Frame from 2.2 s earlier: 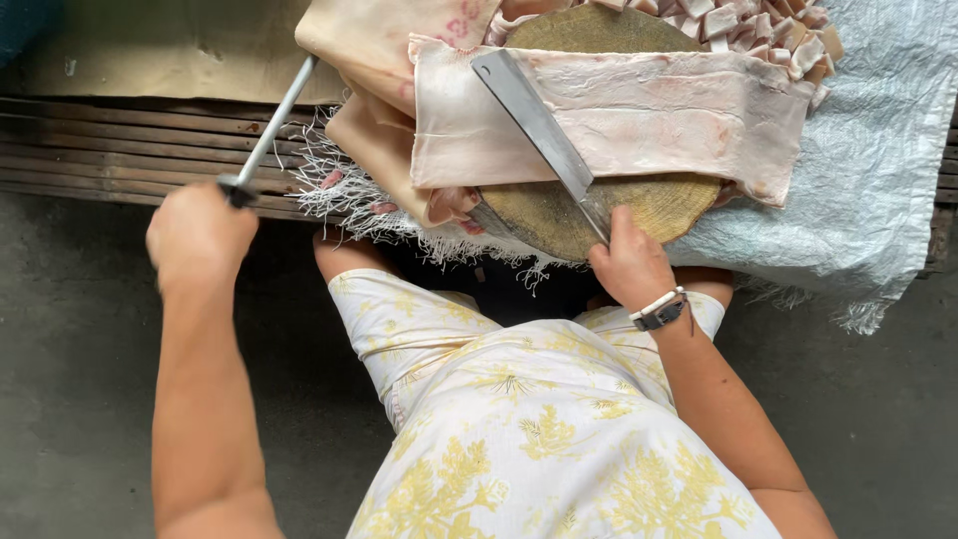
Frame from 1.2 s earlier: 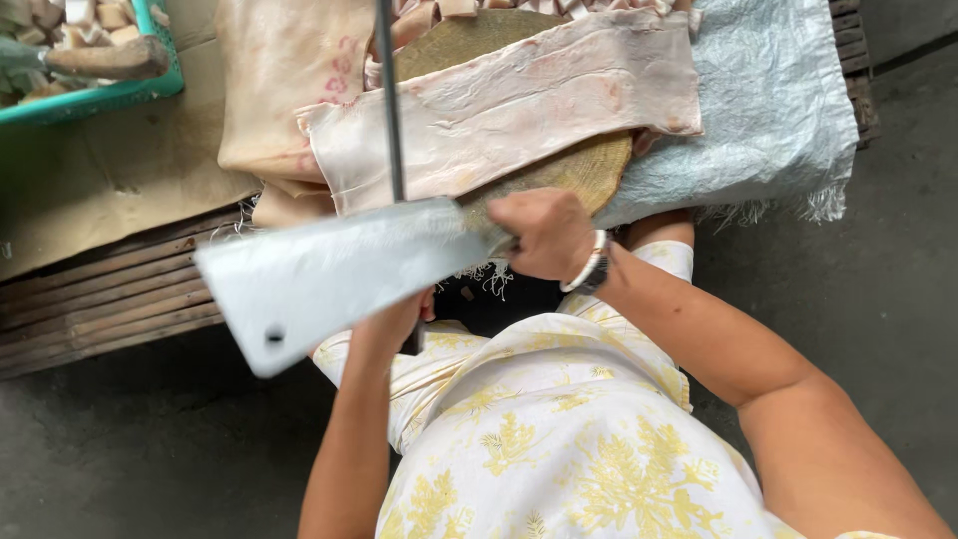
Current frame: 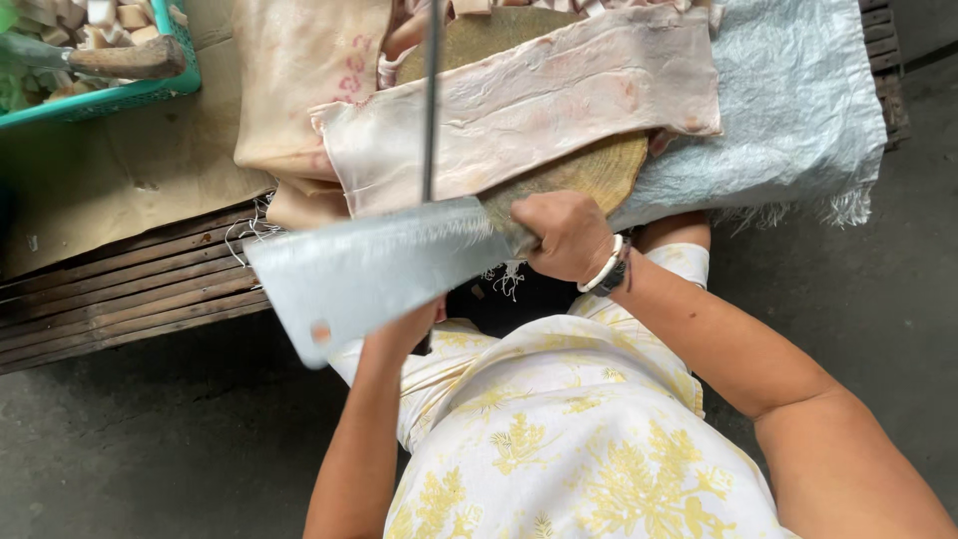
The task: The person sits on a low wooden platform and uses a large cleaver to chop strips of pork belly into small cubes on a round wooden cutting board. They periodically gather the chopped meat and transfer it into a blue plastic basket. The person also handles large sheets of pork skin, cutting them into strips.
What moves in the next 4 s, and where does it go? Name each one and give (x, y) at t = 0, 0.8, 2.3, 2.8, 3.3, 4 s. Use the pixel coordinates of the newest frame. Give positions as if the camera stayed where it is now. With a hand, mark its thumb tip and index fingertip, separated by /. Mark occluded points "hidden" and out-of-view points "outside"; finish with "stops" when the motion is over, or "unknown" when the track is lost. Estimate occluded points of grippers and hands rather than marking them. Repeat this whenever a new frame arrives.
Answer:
large steel cleaver: (382, 269) (558, 92) (507, 150) (590, 83) (572, 100) (592, 100)
honing steel with black handle: (428, 150) (436, 162) (437, 184) (444, 171) (455, 171) (248, 176)
left hand: (436, 268)/(433, 290) (423, 266)/(419, 257) (445, 274)/(441, 274) (436, 273)/(431, 271) (450, 271)/(444, 272) (289, 237)/(274, 259)
right hand: (539, 217)/(534, 206) (617, 257)/(617, 244) (584, 186)/(592, 190) (612, 239)/(617, 227) (617, 261)/(618, 243) (601, 250)/(608, 239)

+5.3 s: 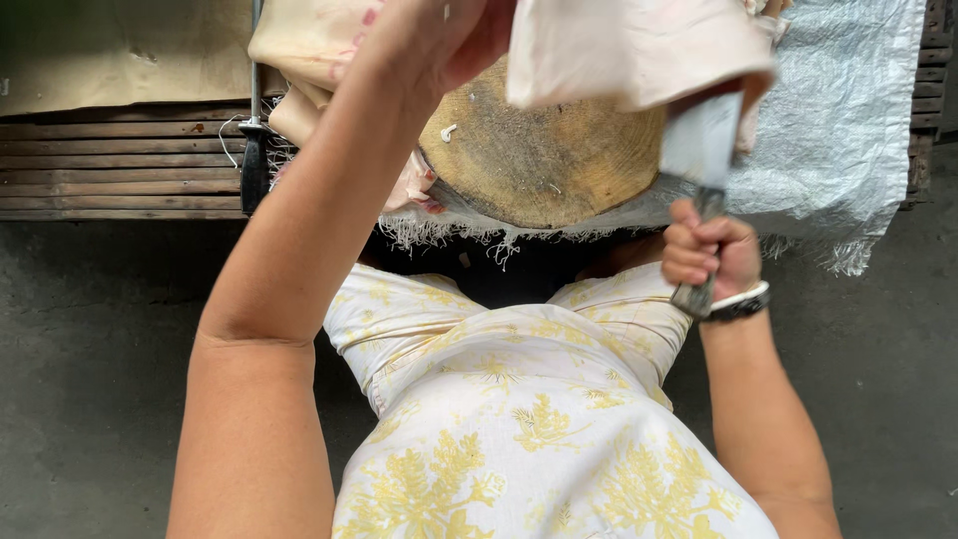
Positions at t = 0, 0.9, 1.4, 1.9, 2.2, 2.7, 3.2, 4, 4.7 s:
large steel cleaver: (700, 142) (593, 116) (563, 122) (522, 75) (676, 22) (525, 79) (533, 72) (544, 124) (511, 51)
long pale pink slab of pork skin: (636, 45) (662, 48) (650, 40) (585, 22) (585, 22) (631, 24) (640, 29) (645, 24) (654, 22)
left hand: outside (483, 123)/(446, 59) (489, 53)/(480, 52) (443, 72)/(434, 54) (422, 65)/(420, 48) (492, 42)/(481, 35) (478, 54)/(473, 48) (487, 65)/(468, 60) (518, 163)/(509, 154)
right hand: (704, 227)/(701, 225) (584, 257)/(598, 241) (589, 243)/(605, 225) (556, 186)/(574, 165) (595, 151)/(620, 142) (559, 195)/(587, 182) (567, 188)/(590, 177) (582, 238)/(603, 216) (537, 141)/(565, 123)

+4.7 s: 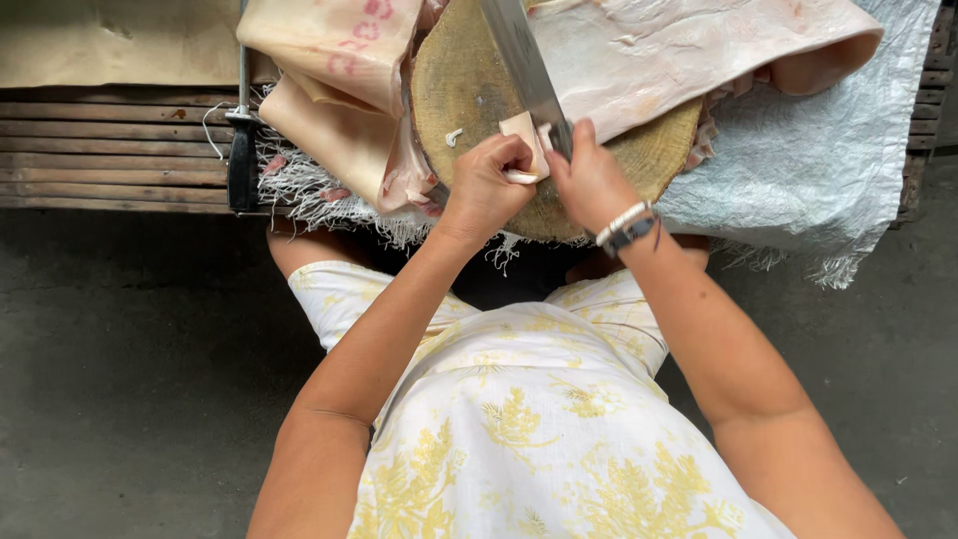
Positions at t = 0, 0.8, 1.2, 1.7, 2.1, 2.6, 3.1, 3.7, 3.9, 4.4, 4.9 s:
large steel cleaver: (524, 57) (567, 160) (543, 119) (578, 93) (898, 64) (565, 56) (554, 29) (589, 95) (597, 100) (592, 100) (582, 93)
long pale pink slab of pork skin: (689, 52) (677, 64) (676, 56) (683, 66) (683, 66) (690, 32) (709, 28) (704, 49) (707, 46) (705, 42) (702, 39)
narrow strip of pork skin: (522, 147) (532, 156) (542, 154) (504, 218) (466, 152) (466, 113) stops
left hand: (525, 174)/(517, 166) (504, 144)/(498, 103) (529, 158)/(523, 150) (472, 149)/(464, 151) (434, 85)/(422, 50) (495, 40)/outside (558, 93)/(545, 74) (521, 71)/(496, 3) (521, 55)/(501, 24) (514, 50)/(503, 36) (522, 49)/(523, 56)
right hand: (546, 152)/(575, 135) (603, 288)/(622, 273) (582, 242)/(611, 218) (598, 202)/(614, 197) (723, 162)/(771, 136) (599, 177)/(626, 159) (582, 140)/(612, 123) (621, 218)/(647, 216) (633, 223)/(657, 221) (634, 218)/(655, 213) (625, 218)/(652, 209)

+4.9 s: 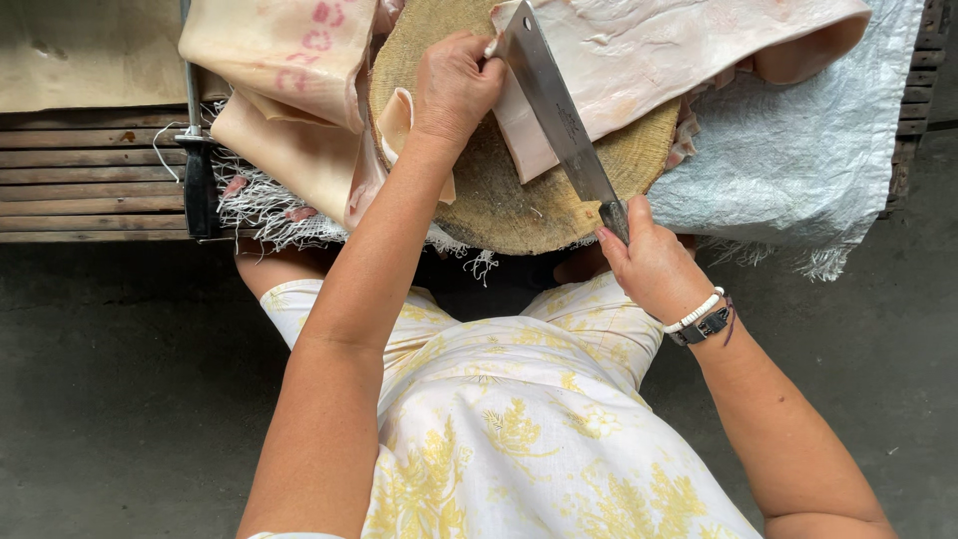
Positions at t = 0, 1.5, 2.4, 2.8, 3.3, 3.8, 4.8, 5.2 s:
large steel cleaver: (551, 102) (577, 154) (586, 143) (560, 133) (566, 131) (597, 118) (644, 109) (528, 85)
long pale pink slab of pork skin: (674, 45) (682, 63) (676, 83) (676, 83) (676, 83) (676, 83) (694, 57) (654, 66)
narrow strip of pork skin: hidden (523, 151) (520, 193) (541, 220) (382, 290) (401, 187) (429, 160) (429, 160)
left hand: (488, 54)/(489, 61) (506, 142)/(502, 143) (495, 184)/(488, 180) (524, 235)/(516, 231) (391, 180)/(388, 161) (362, 56)/(356, 35) (519, 109)/(488, 64) (454, 120)/(428, 57)
right hand: (601, 233)/(628, 222) (623, 280)/(649, 264) (636, 274)/(662, 256) (602, 258)/(631, 243) (605, 260)/(630, 258) (611, 259)/(626, 254) (631, 263)/(648, 260) (553, 213)/(578, 192)

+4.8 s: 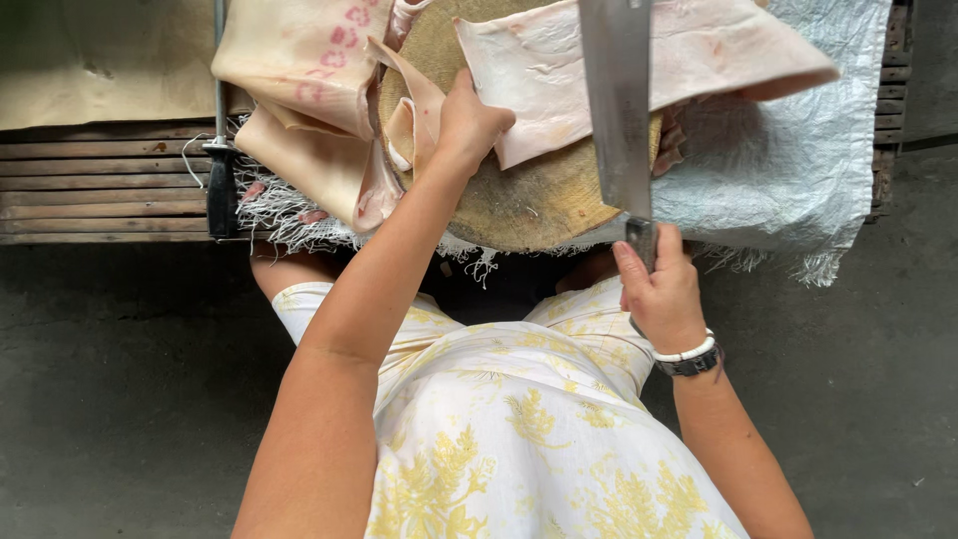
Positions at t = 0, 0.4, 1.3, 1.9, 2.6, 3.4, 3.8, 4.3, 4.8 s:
large steel cleaver: (620, 105) (515, 87) (509, 82) (502, 68) (517, 97) (532, 141) (502, 67) (537, 152) (503, 74)
long pale pink slab of pork skin: (659, 54) (626, 66) (631, 67) (631, 68) (635, 63) (636, 63) (637, 61) (636, 69) (631, 66)
narrow strip of pork skin: hidden hidden hidden hidden hidden (487, 113) (492, 123) (483, 126) (482, 214)
left hand: (511, 117)/(482, 79) (450, 123)/(427, 71) (470, 53)/(463, 27) (476, 70)/(465, 34) (481, 70)/(473, 58) (471, 70)/(457, 69) (484, 136)/(480, 130) (463, 109)/(455, 104) (485, 199)/(478, 189)
right hand: (616, 248)/(633, 245) (542, 204)/(564, 184) (544, 208)/(570, 202) (526, 173)/(553, 169) (549, 219)/(576, 211) (560, 265)/(588, 253) (531, 167)/(558, 159) (570, 274)/(597, 264) (543, 183)/(568, 182)

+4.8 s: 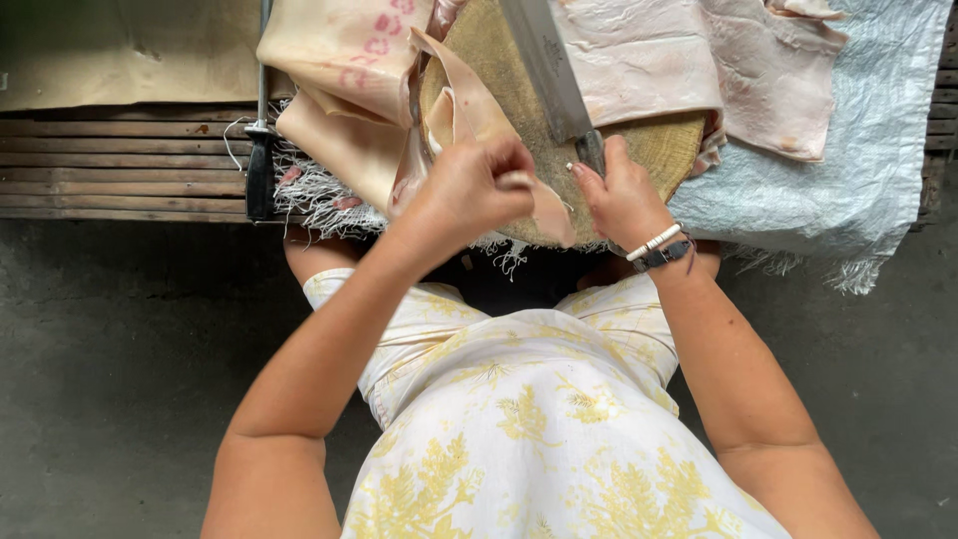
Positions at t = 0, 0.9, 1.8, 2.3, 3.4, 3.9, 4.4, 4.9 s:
large steel cleaver: (548, 63) (939, 28) (574, 68) (577, 68) (589, 101) (585, 77) (575, 83) (615, 91)
long pale pink slab of pork skin: (681, 57) (685, 46) (680, 67) (685, 68) (698, 68) (701, 69) (707, 68) (701, 74)
narrow strip of pork skin: (539, 201) (474, 109) stops
left hand: (531, 188)/(523, 178) (565, 106)/(577, 90) (436, 84)/(441, 57) (540, 59)/(533, 41) (564, 70)/(557, 59) (540, 94)/(530, 73) (569, 132)/(564, 141) (525, 124)/(514, 129)
right hand: (582, 174)/(607, 174) (809, 125)/(839, 140) (596, 191)/(630, 171) (600, 193)/(632, 187) (613, 220)/(640, 213) (616, 191)/(643, 183) (609, 209)/(638, 192) (650, 210)/(676, 196)

